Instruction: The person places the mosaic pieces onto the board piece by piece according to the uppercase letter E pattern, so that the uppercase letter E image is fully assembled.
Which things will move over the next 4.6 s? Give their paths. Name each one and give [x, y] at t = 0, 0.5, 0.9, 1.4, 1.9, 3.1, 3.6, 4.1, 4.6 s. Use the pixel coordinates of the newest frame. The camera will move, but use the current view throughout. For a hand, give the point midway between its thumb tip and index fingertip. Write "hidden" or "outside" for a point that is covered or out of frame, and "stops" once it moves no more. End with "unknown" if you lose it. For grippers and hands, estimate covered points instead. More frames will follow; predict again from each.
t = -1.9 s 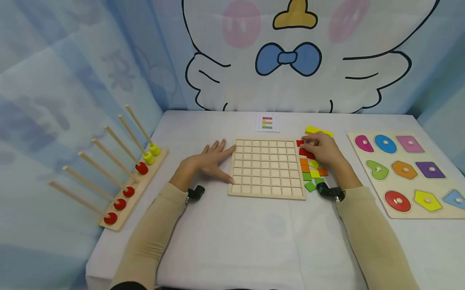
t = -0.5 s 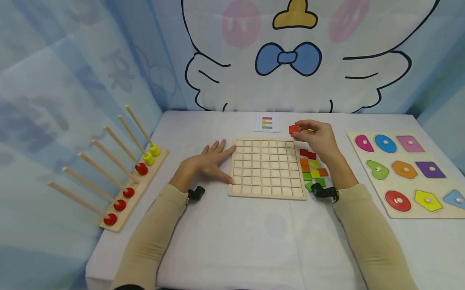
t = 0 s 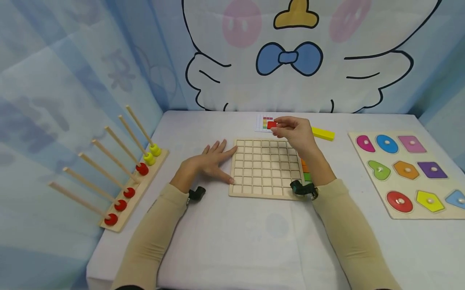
red square tile: [272, 125] [260, 134] [259, 146] [258, 148] stops
right hand: [274, 125] [263, 135] [259, 147] [260, 149] [259, 150] [265, 139] [284, 134] [296, 136] [301, 148]

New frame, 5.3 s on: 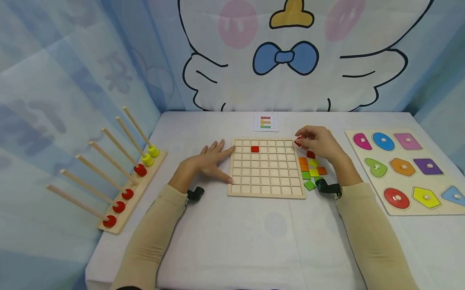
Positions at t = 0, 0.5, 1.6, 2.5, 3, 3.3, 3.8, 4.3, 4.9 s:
red square tile: [299, 142] [273, 136] [263, 149] stops
right hand: [297, 139] [274, 137] [265, 149] [280, 139] [295, 136] [300, 135] [308, 144] [308, 152] [308, 153]

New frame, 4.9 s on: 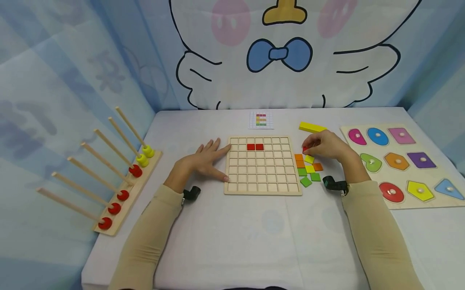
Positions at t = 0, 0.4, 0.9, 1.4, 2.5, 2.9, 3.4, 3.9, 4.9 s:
red square tile: [306, 151] [306, 150] [305, 141] [292, 137] [276, 141] [273, 144] [270, 145] stops
right hand: [303, 150] [304, 148] [304, 135] [294, 137] [278, 142] [275, 143] [272, 145] [270, 147] [278, 138]

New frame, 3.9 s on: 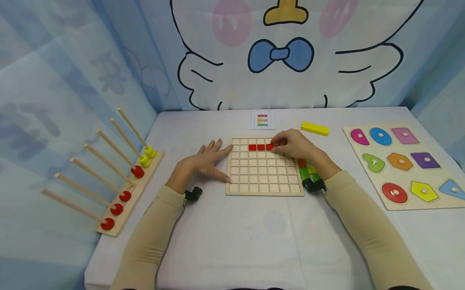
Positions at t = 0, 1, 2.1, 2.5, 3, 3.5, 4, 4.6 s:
yellow square tile: [311, 160] [311, 160] [311, 160] [311, 160] [310, 158] [309, 156] [308, 152] [298, 143]
right hand: [272, 148] [279, 138] [307, 143] [309, 153] [307, 158] [308, 157] [307, 150] [300, 142]

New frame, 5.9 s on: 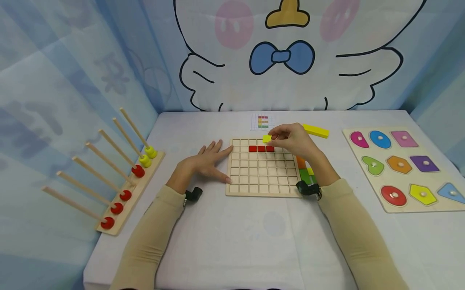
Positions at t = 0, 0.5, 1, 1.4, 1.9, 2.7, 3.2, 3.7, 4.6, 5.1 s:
yellow square tile: [267, 139] [255, 139] [254, 143] [253, 150] [253, 154] stops
right hand: [270, 140] [257, 140] [256, 144] [255, 151] [255, 154] [255, 156] [257, 146] [266, 141] [291, 145] [299, 150]

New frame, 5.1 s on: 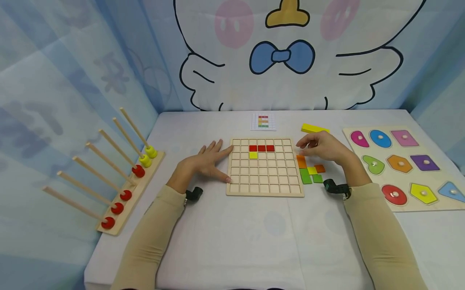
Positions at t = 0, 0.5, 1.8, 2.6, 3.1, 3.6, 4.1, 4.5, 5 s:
orange square tile: [301, 158] [300, 157] [301, 155] [294, 145] [286, 142] [280, 144] [267, 142] [260, 141] [255, 149]
right hand: [299, 150] [298, 156] [299, 155] [295, 143] [288, 143] [282, 144] [270, 144] [263, 143] [258, 151]

